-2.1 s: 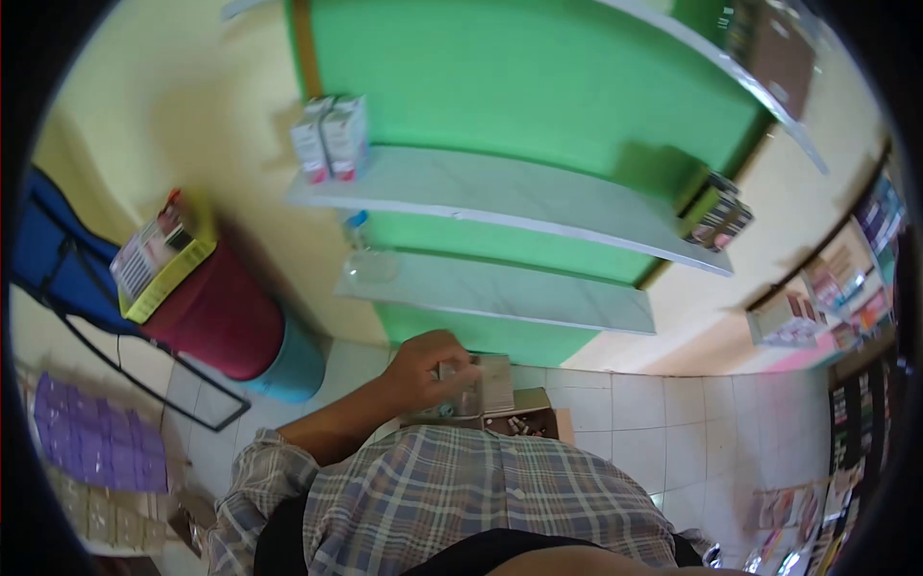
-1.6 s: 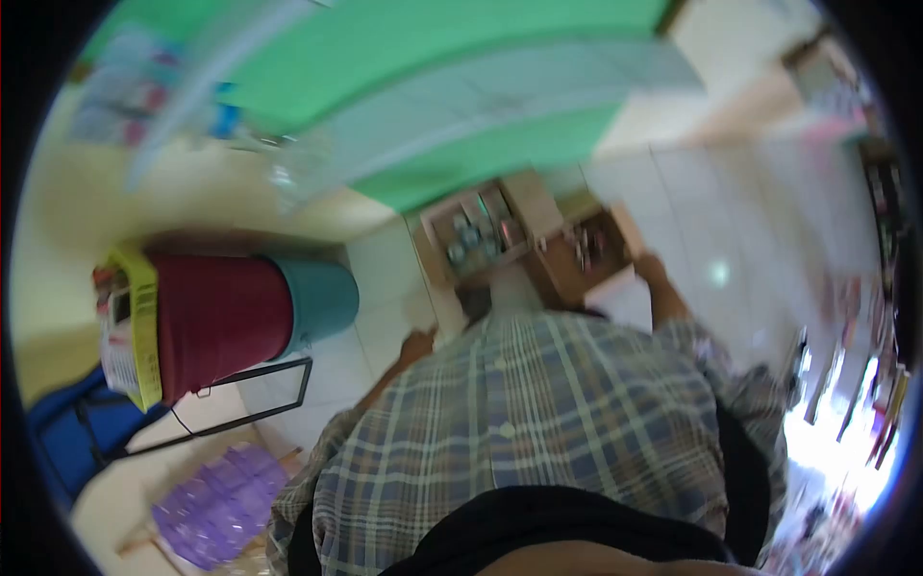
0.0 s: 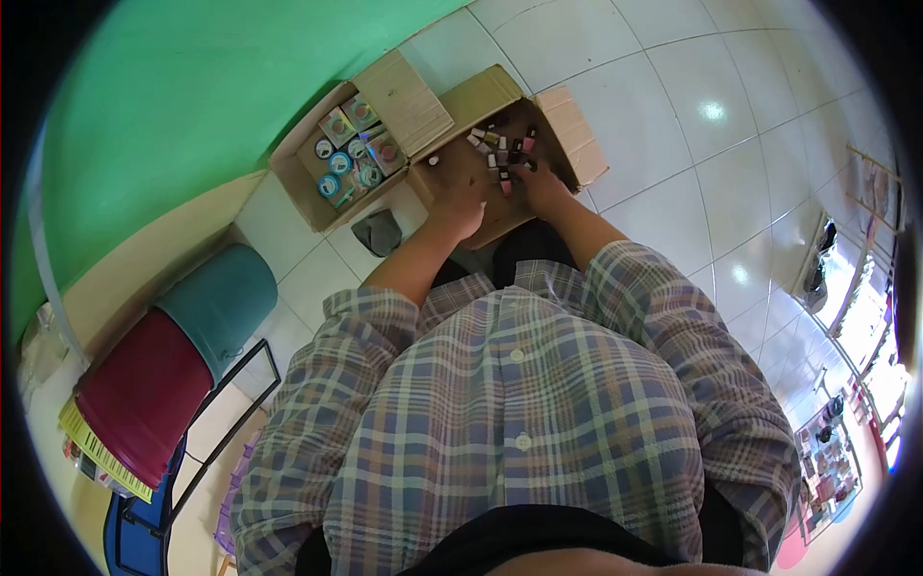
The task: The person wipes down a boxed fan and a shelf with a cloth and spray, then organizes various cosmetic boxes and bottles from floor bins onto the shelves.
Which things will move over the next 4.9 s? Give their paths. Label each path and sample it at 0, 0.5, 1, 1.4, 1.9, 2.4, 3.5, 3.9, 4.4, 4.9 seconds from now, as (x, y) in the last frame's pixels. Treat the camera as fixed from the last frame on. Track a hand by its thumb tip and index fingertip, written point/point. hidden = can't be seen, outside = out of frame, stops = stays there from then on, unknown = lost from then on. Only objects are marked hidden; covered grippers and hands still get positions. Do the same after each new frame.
beige cosmetic bottle with white cap: hidden (470, 180) (492, 152) (463, 101) hidden hidden hidden hidden hidden hidden
pink cosmetic bottle with black cap: (505, 183) (505, 183) (505, 183) (505, 183) (505, 183) (505, 183) (505, 183) (505, 183) (505, 183) (492, 236)
left hand: (478, 200)/(482, 184) (476, 195)/(478, 190) (489, 178)/(476, 171) (478, 173)/(408, 98) unknown
right hand: (519, 192)/(514, 170) (524, 199)/(523, 188) (505, 150)/(484, 150) (481, 114)/(421, 64) unknown

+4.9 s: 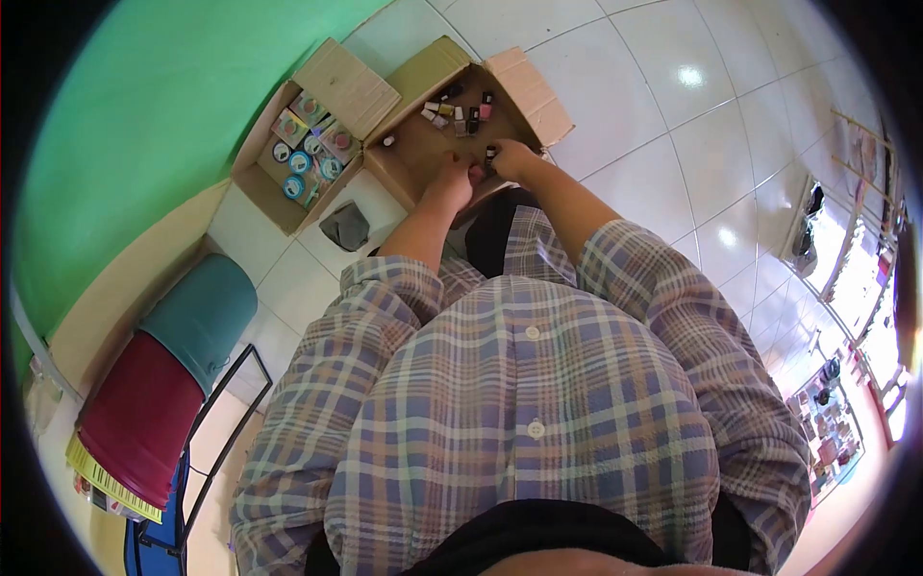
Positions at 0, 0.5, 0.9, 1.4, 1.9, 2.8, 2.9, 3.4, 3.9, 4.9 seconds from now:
pink cosmetic bottle with black cap: (475, 171) (463, 156) (471, 27) (494, 91) (455, 154) (466, 129) (473, 127) (476, 124) (473, 103) (477, 109)
pink cosmetic bottle with black cap: (486, 107) (486, 107) (486, 107) (486, 107) (486, 107) (486, 107) (486, 107) (486, 107) (465, 113) (420, 128)
left hand: (477, 177)/(474, 163) (474, 169)/(469, 162) (432, 72)/(435, 51) (452, 101)/(453, 85) (451, 163)/(451, 152) (442, 124)/(442, 100) (435, 121)/(436, 102) (465, 132)/(483, 119) (489, 112)/(488, 96) (426, 135)/(414, 113)
right hand: (495, 164)/(487, 150) (481, 154)/(479, 139) (469, 95)/(444, 89) (470, 112)/(463, 104) (453, 162)/(462, 150) (477, 156)/(480, 144) (484, 153)/(486, 141) (495, 161)/(495, 143) (492, 165)/(493, 146) (488, 141)/(493, 142)

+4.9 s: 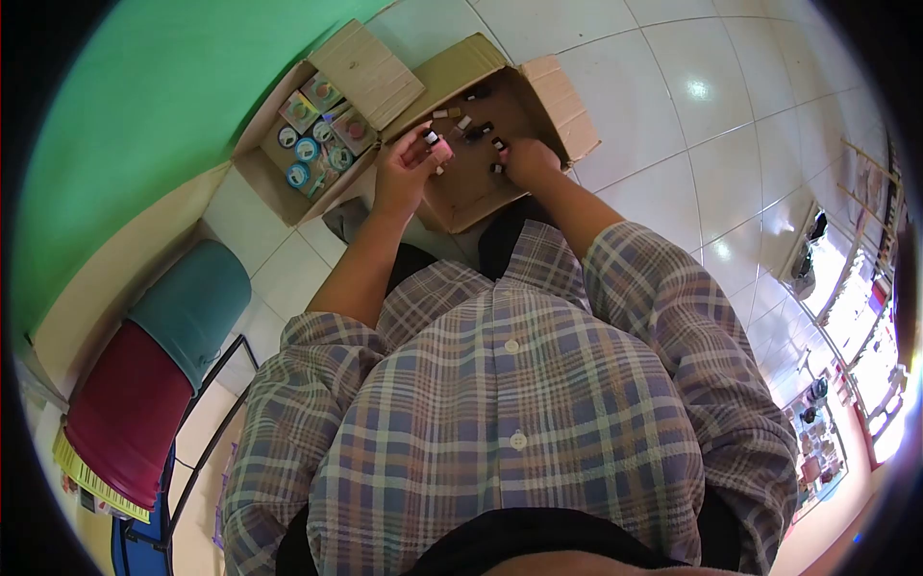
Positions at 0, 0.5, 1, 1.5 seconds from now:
pink cosmetic bottle with black cap: (437, 145) (462, 149) (487, 153) hidden
dark cosmetic bottle with black cap: (479, 131) (479, 131) (495, 139) (500, 138)
left hand: (443, 151)/(431, 127) (456, 161)/(450, 154) (494, 154)/(490, 128) (471, 160)/(457, 125)
right hand: (501, 156)/(507, 156) (497, 143)/(500, 123) (500, 138)/(501, 141) (491, 138)/(493, 134)

